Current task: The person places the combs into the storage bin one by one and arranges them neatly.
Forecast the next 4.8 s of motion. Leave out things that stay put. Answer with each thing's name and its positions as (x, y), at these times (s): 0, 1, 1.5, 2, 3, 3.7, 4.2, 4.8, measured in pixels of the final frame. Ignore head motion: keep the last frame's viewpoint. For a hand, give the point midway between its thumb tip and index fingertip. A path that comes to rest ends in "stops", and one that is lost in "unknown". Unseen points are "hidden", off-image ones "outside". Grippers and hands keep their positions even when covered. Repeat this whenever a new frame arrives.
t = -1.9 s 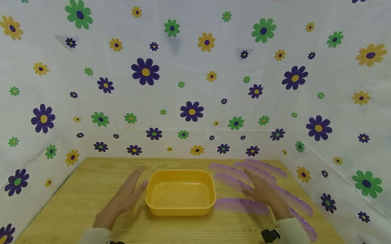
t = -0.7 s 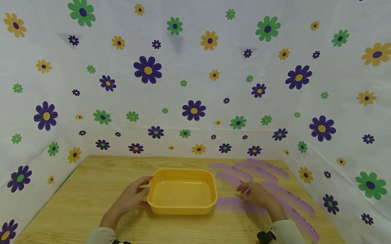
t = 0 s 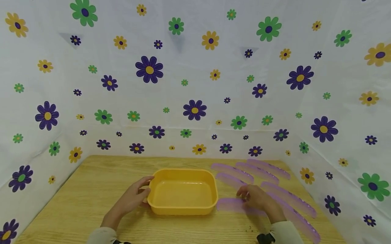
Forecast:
translucent purple comb: (243, 205) (244, 205) (246, 203) (248, 197) (247, 185) (243, 183) (235, 182) (222, 183)
right hand: (239, 199) (240, 201) (244, 195) (247, 187) (246, 176) (239, 173) (231, 172) (220, 173)

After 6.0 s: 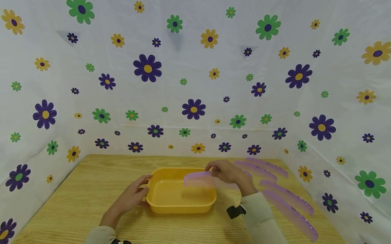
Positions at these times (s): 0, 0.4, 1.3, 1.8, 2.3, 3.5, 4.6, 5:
translucent purple comb: (211, 180) (208, 180) (203, 181) (197, 182) (194, 183) (185, 189) (182, 195) (181, 197)
right hand: (210, 171) (207, 171) (201, 172) (196, 173) (193, 174) (185, 179) (182, 186) (182, 188)

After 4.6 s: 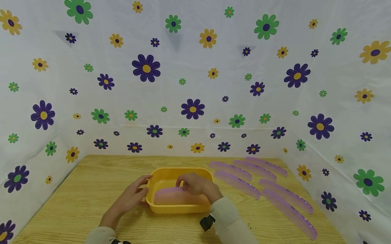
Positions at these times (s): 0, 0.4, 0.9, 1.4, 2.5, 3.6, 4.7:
right hand: (182, 186) (181, 188) (181, 190) (182, 191) (182, 190) (193, 182) (221, 178)

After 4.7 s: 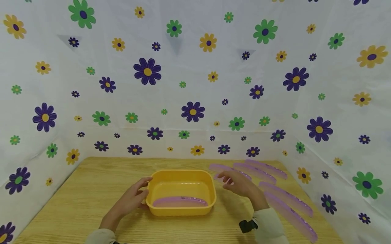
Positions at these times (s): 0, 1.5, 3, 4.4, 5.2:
right hand: (220, 180) (239, 181) (242, 186) (244, 186) (246, 183)

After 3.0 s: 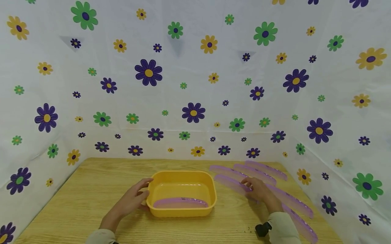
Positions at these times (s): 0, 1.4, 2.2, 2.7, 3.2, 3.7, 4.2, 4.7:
right hand: (243, 187) (245, 187) (246, 184) (246, 181) (246, 180) (247, 179) stops

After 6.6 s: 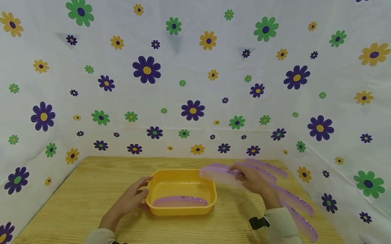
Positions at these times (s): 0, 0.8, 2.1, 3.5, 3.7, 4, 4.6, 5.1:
translucent purple comb: (229, 176) (219, 176) (206, 175) (190, 180) (188, 180) (186, 180) (182, 182) (180, 186)
right hand: (233, 172) (224, 171) (211, 169) (194, 172) (192, 172) (191, 172) (188, 176) (188, 178)

